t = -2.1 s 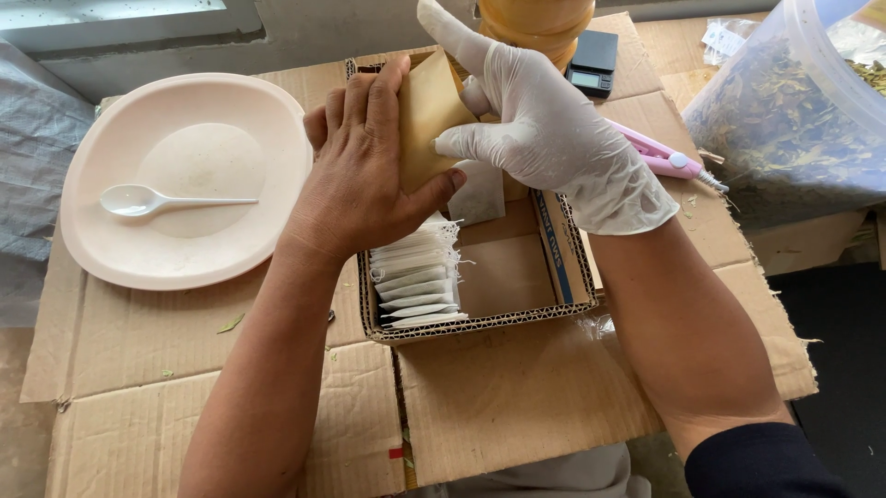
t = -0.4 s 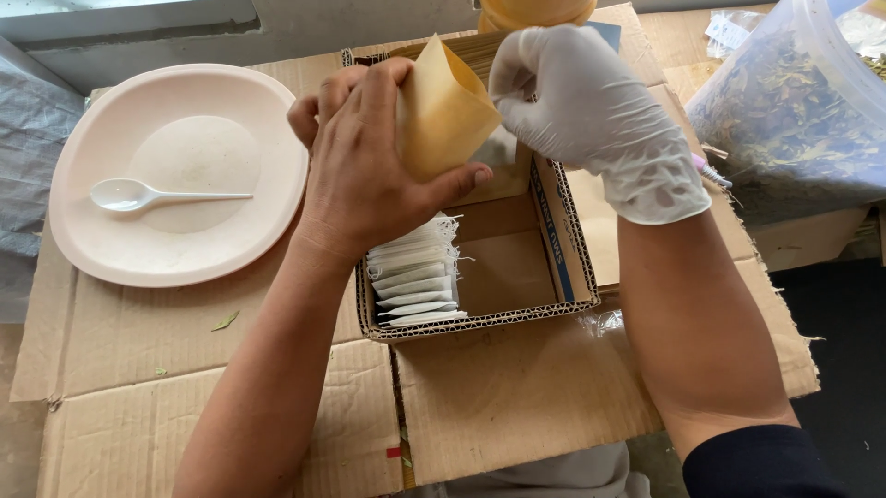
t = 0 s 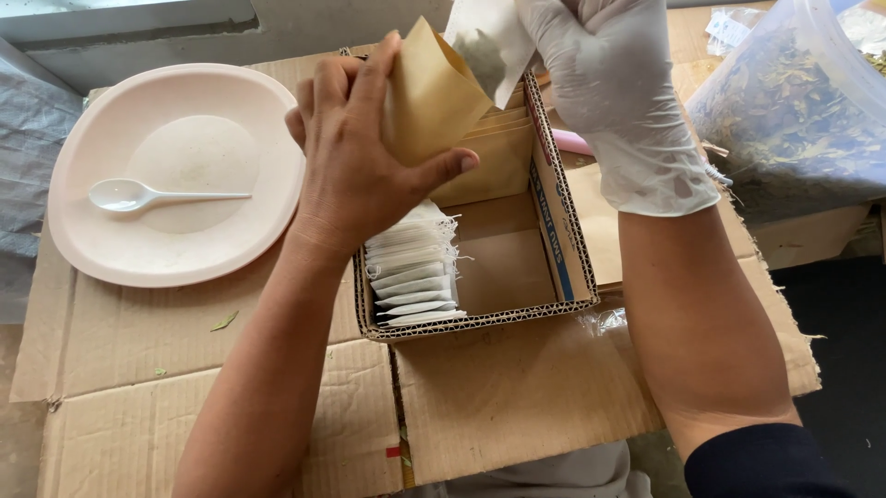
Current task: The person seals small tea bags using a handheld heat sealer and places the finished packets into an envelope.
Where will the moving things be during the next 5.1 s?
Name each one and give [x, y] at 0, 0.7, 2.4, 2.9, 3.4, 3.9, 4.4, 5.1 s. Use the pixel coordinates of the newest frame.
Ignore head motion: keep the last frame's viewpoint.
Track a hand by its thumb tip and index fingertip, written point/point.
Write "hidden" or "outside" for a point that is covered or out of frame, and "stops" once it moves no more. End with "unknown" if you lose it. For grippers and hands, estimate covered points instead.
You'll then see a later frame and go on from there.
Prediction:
white filled tea bag: [489, 41] [502, 34] [480, 31] [481, 28] [477, 37] [474, 38] [463, 64] hidden
left hand: [475, 161]/[393, 39] [470, 161]/[401, 55] [481, 167]/[395, 47] [467, 150]/[369, 26] [459, 149]/[367, 21] [446, 149]/[372, 18] [444, 162]/[379, 26] [461, 158]/[389, 43]
right hand: outside/[526, 47] [556, 8]/[581, 32] [462, 56]/outside [477, 61]/[482, 53] [470, 80]/[472, 38] [471, 71]/[504, 94] [418, 105]/[425, 41] [421, 115]/[433, 27]

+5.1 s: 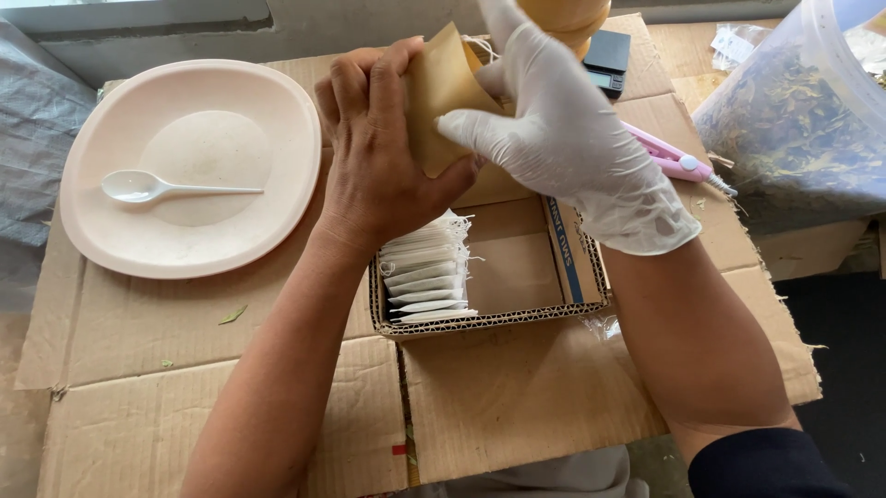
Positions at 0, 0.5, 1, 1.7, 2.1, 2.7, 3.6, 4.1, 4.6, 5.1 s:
left hand: [480, 161]/[417, 46] [481, 165]/[423, 54] [481, 161]/[422, 52] [468, 164]/[415, 52] [473, 162]/[403, 62] [490, 155]/[402, 61] [491, 154]/[405, 55] stops
right hand: [447, 117]/[464, 32] [449, 130]/outside [448, 131]/[446, 19] [453, 138]/[446, 26] [451, 134]/[474, 48] [460, 108]/[513, 75] [496, 30]/[502, 23] [486, 44]/[482, 65] [461, 117]/[447, 30] [483, 65]/[468, 54]

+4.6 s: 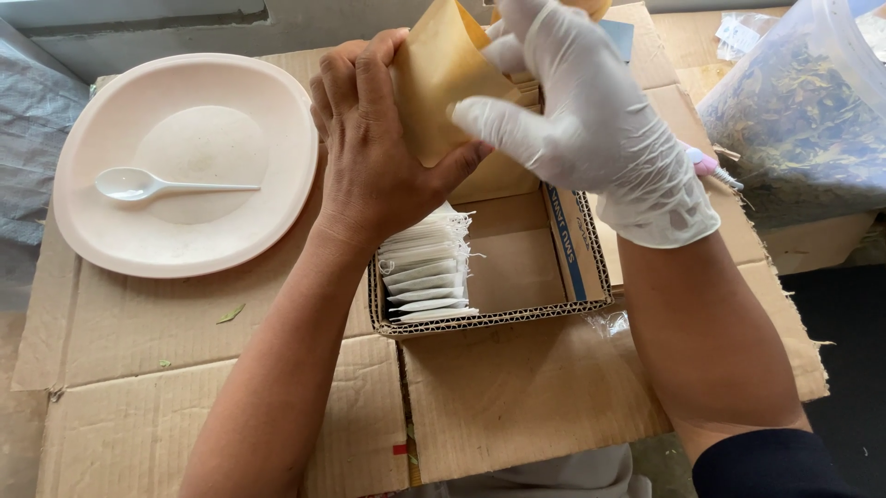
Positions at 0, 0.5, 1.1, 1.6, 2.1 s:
left hand: [493, 147]/[400, 41] [491, 143]/[394, 40] [495, 149]/[397, 41] [440, 100]/[413, 78] [397, 84]/[402, 85]
right hand: [458, 109]/[442, 18] [479, 54]/[465, 43] [465, 91]/[470, 49] [482, 74]/[470, 44] unknown

